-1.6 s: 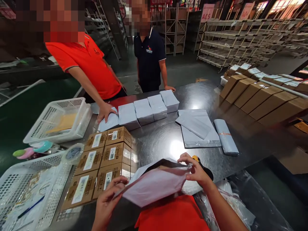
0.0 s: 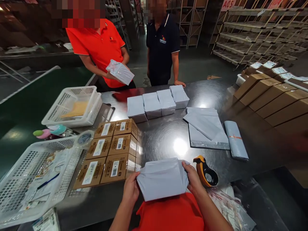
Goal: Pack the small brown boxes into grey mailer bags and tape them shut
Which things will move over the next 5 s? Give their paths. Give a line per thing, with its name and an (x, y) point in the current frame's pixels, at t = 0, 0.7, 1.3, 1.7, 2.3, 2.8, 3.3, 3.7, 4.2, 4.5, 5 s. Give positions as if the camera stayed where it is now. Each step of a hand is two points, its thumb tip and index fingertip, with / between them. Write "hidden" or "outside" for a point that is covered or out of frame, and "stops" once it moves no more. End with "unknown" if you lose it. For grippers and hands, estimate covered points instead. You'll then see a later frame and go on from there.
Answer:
grey mailer-wrapped parcel: (162, 179) (166, 178) (165, 179) (163, 152) (164, 154) (164, 162) (166, 161) (166, 160) (166, 161) (168, 158) (166, 158)
yellow tape dispenser: (206, 172) (206, 172) (206, 172) (206, 172) (206, 172) (205, 174) (187, 143) (178, 144) (184, 158) (185, 159) (183, 157)
left hand: (141, 170)/(140, 172) (149, 171)/(146, 174) (155, 177)/(146, 163) (157, 129)/(155, 131) (154, 138)/(152, 140) (170, 137)/(169, 131) (169, 139)/(169, 139) (168, 138)/(167, 135) (171, 140)/(169, 135) unknown
right hand: (181, 161)/(180, 166) (181, 163)/(186, 168) (177, 199)/(180, 161) unknown

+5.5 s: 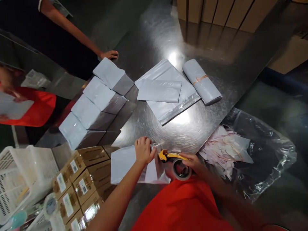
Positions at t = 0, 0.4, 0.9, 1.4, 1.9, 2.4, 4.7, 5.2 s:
yellow tape dispenser: (177, 164) (166, 147) (153, 139) (150, 137) (174, 149) (183, 161) (180, 150) (168, 144)
left hand: (152, 145)/(150, 143) (131, 136)/(134, 139) unknown
right hand: (181, 157)/(177, 151) (172, 144)/(168, 139) (155, 138)/(154, 133) (150, 131)/(148, 129) (177, 147)/(173, 141) (183, 156)/(179, 149) (179, 150)/(174, 148) unknown

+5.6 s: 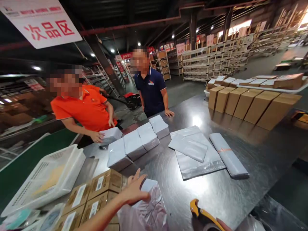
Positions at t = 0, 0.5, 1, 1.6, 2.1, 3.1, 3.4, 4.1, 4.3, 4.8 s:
grey mailer-wrapped parcel: (147, 207) (149, 210) (145, 208) (141, 219) (137, 222) outside outside outside (143, 229) outside
yellow tape dispenser: (182, 196) (174, 184) (164, 188) (173, 219) (169, 209) outside (173, 223) outside outside outside
left hand: (146, 197)/(147, 177) outside/(155, 194) (154, 228)/(151, 194) (164, 225)/(151, 193) outside outside outside outside outside (168, 230)/(175, 228)

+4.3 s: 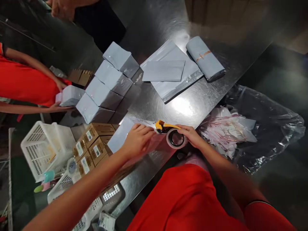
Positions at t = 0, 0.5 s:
yellow tape dispenser: (172, 134) (174, 151)
left hand: (149, 139)/(157, 135) (153, 131)/(160, 129)
right hand: (177, 130)/(173, 126) (173, 150)/(168, 145)

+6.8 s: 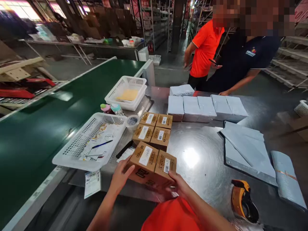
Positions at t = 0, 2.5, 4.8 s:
pair of small brown boxes: (153, 166) (196, 178) (222, 181)
folded grey mailer bag: (243, 147) (243, 147) outside
left hand: (134, 163)/(133, 157) (182, 174)/(184, 172) (218, 174)/(214, 172)
right hand: (168, 171)/(166, 173) (211, 174)/(198, 177) outside

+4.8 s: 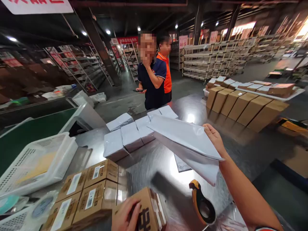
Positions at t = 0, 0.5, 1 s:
pair of small brown boxes: (141, 213) outside hidden
folded grey mailer bag: (188, 142) (164, 163) (139, 185)
right hand: (204, 126)/(202, 131) (168, 176)/(169, 164) (164, 177)/(167, 176)

